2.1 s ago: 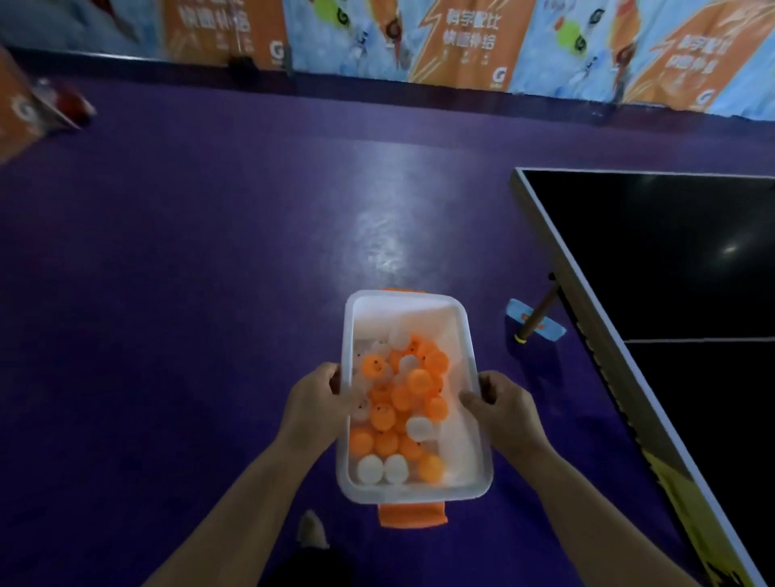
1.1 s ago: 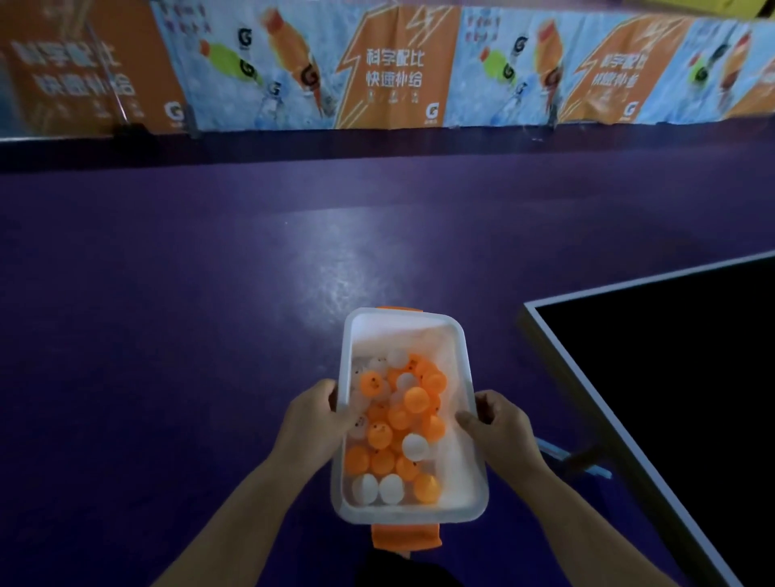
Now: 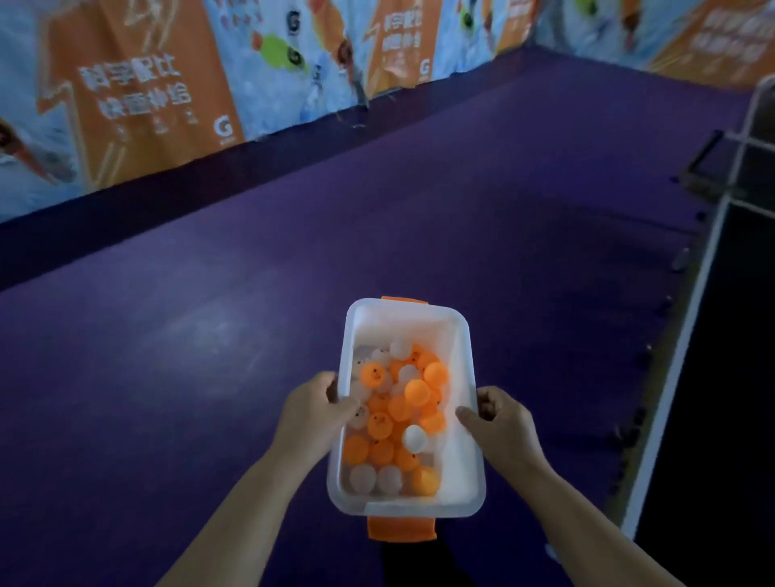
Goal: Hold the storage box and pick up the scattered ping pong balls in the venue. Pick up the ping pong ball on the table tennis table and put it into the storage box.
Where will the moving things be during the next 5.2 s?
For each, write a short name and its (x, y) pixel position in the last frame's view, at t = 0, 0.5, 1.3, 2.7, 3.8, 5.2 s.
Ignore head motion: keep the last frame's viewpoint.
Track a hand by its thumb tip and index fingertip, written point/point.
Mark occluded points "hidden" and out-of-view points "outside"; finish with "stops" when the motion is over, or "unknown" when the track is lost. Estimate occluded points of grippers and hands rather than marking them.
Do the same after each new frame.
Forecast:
translucent storage box with orange latches: (406, 409) (488, 249) (613, 173) outside outside outside
left hand: (357, 397)/(352, 394) (459, 231)/(454, 230) (597, 152)/(594, 153) outside outside outside
right hand: (457, 407)/(463, 406) (525, 256)/(530, 255) (637, 188)/(644, 187) outside outside outside

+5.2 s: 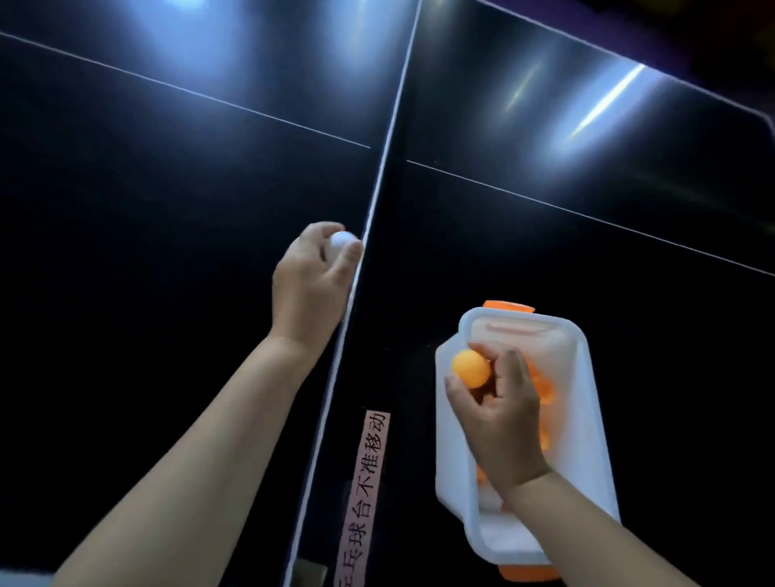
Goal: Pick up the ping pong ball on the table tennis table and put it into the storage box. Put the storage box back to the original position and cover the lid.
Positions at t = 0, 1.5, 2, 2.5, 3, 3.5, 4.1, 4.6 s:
translucent storage box with orange latches: (533, 438) outside outside outside outside outside outside (611, 572)
left hand: (355, 238)/(347, 230) outside outside outside outside outside outside (587, 583)/(586, 585)
right hand: (451, 373)/(466, 347) outside outside outside outside outside outside (615, 549)/(622, 551)

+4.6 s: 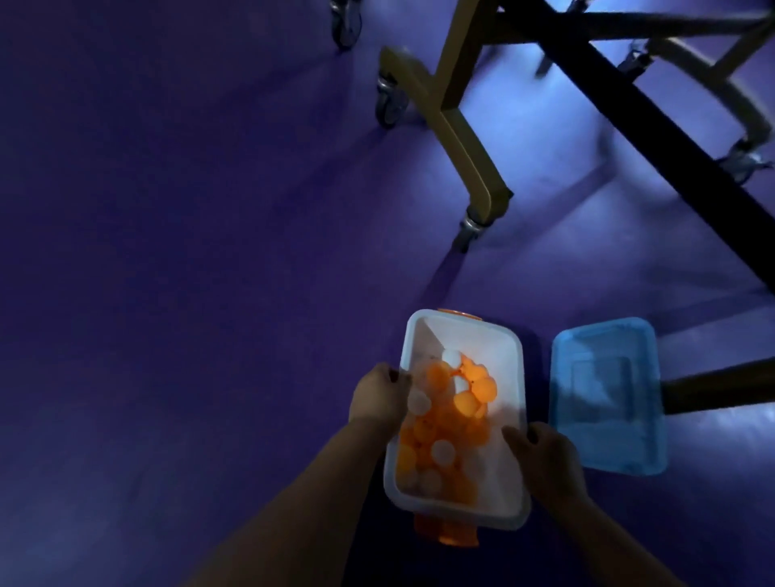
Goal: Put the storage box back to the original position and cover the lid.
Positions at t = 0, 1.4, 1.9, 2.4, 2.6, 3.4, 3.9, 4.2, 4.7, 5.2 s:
translucent storage box with orange latches: (459, 420) (499, 412) (473, 414) (485, 431) (485, 431) (463, 417) (415, 396) (420, 399) (413, 391) (417, 388)
blue lid with orange handle: (608, 395) (600, 400) (545, 399) (489, 397) (488, 395) (478, 378) (414, 375) (421, 374) (413, 368) (413, 366)
left hand: (406, 369)/(402, 382) (491, 357)/(491, 325) (458, 351)/(463, 355) (455, 374)/(436, 361) (460, 386)/(431, 357) (438, 383)/(413, 335) (365, 351)/(385, 314) (367, 357)/(350, 311) (368, 399)/(337, 400) (357, 390)/(340, 367)
right hand: (503, 429)/(514, 449) (620, 440)/(637, 405) unknown

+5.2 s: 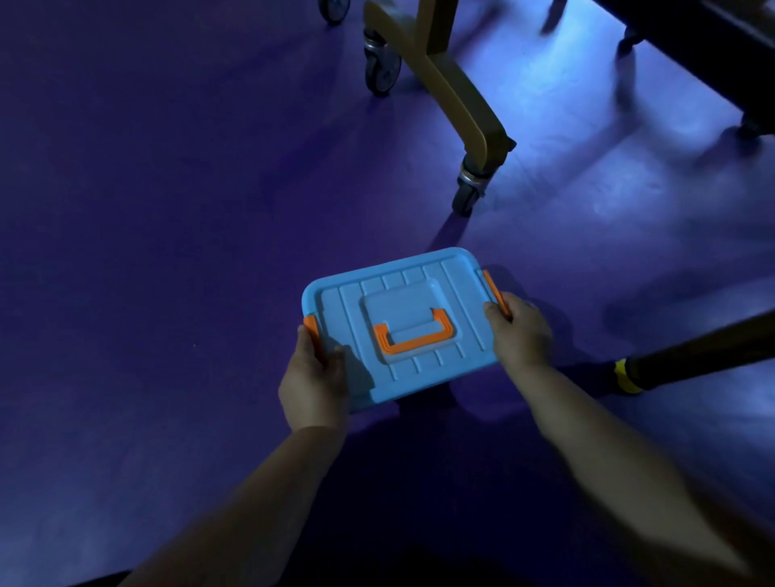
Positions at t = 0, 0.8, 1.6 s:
translucent storage box with orange latches: (406, 345) (479, 312) (519, 263)
blue lid with orange handle: (406, 326) (484, 291) (545, 241)
left hand: (335, 346)/(317, 323) (432, 318)/(401, 295) (426, 261)/(408, 233)
right hand: (488, 303)/(488, 306) (484, 331)/(495, 332) (545, 264)/(569, 283)

